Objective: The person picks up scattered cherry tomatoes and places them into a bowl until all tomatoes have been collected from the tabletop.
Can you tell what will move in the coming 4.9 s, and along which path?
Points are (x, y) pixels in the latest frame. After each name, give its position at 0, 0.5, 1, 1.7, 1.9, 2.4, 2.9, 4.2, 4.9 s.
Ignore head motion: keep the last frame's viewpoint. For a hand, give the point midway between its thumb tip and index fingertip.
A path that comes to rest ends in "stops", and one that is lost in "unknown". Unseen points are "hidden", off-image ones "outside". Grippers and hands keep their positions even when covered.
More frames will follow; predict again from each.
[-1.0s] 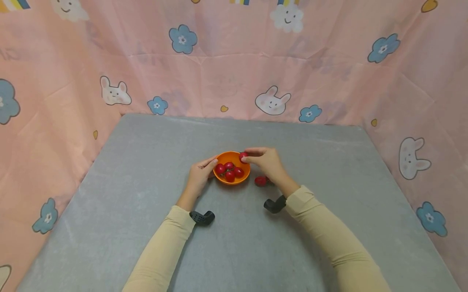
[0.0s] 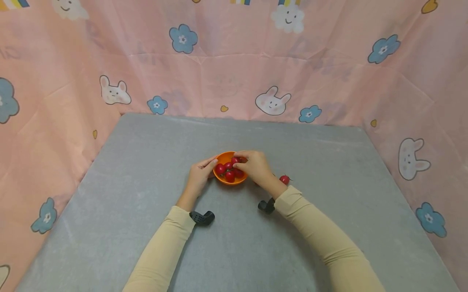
red cherry tomato: (284, 180) (284, 180) (284, 180) (284, 180) (284, 180) (284, 180) (284, 180) (285, 176) (264, 161)
right hand: (240, 160) (241, 160) (259, 159) (281, 165) (285, 167) (291, 170) (293, 174) (290, 173) (269, 160)

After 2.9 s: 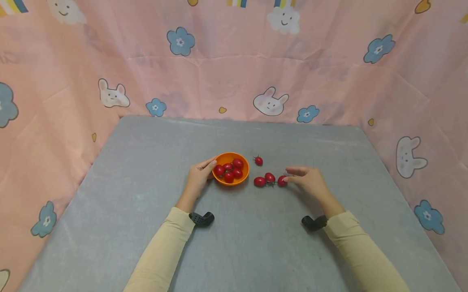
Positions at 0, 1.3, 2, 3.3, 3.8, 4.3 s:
red cherry tomato: (282, 181) (283, 176) (263, 161) (229, 161) (226, 161) (223, 161)
right hand: (291, 173) (288, 173) (268, 160) (234, 158) stops

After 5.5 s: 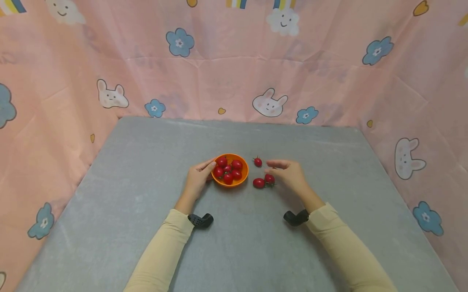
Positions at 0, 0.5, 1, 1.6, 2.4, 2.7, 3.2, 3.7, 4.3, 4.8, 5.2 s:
red cherry tomato: (269, 179) (269, 179) (268, 177) (268, 177) (257, 166) (248, 165) (234, 167) (223, 172) (222, 176) stops
right hand: (273, 166) (277, 172) (276, 175) (276, 176) (264, 164) (254, 163) (240, 164) (230, 170) (229, 173) (246, 163) (258, 166)

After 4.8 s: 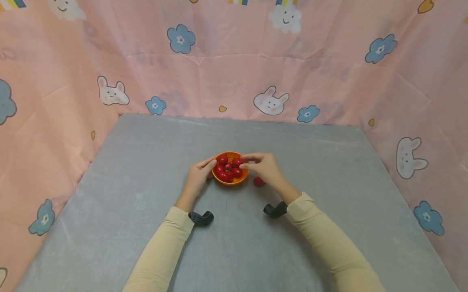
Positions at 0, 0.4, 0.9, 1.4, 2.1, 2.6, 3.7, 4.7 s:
red cherry tomato: (259, 182) (259, 182) (259, 182) (259, 182) (259, 180) (260, 171) (245, 163) (232, 165)
right hand: (247, 161) (259, 164) (267, 170) (267, 175) (266, 178) (268, 170) (250, 159) (239, 163)

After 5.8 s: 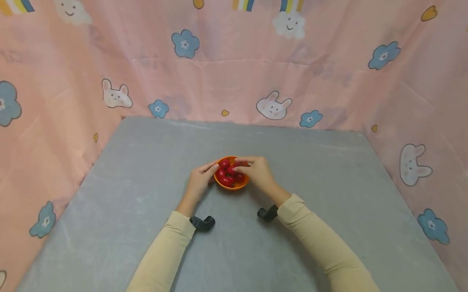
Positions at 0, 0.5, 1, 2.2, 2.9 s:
red cherry tomato: (261, 165) (261, 165) (261, 165) (261, 162) (246, 170)
right hand: (241, 164) (260, 156) (267, 157) (266, 161) (251, 168)

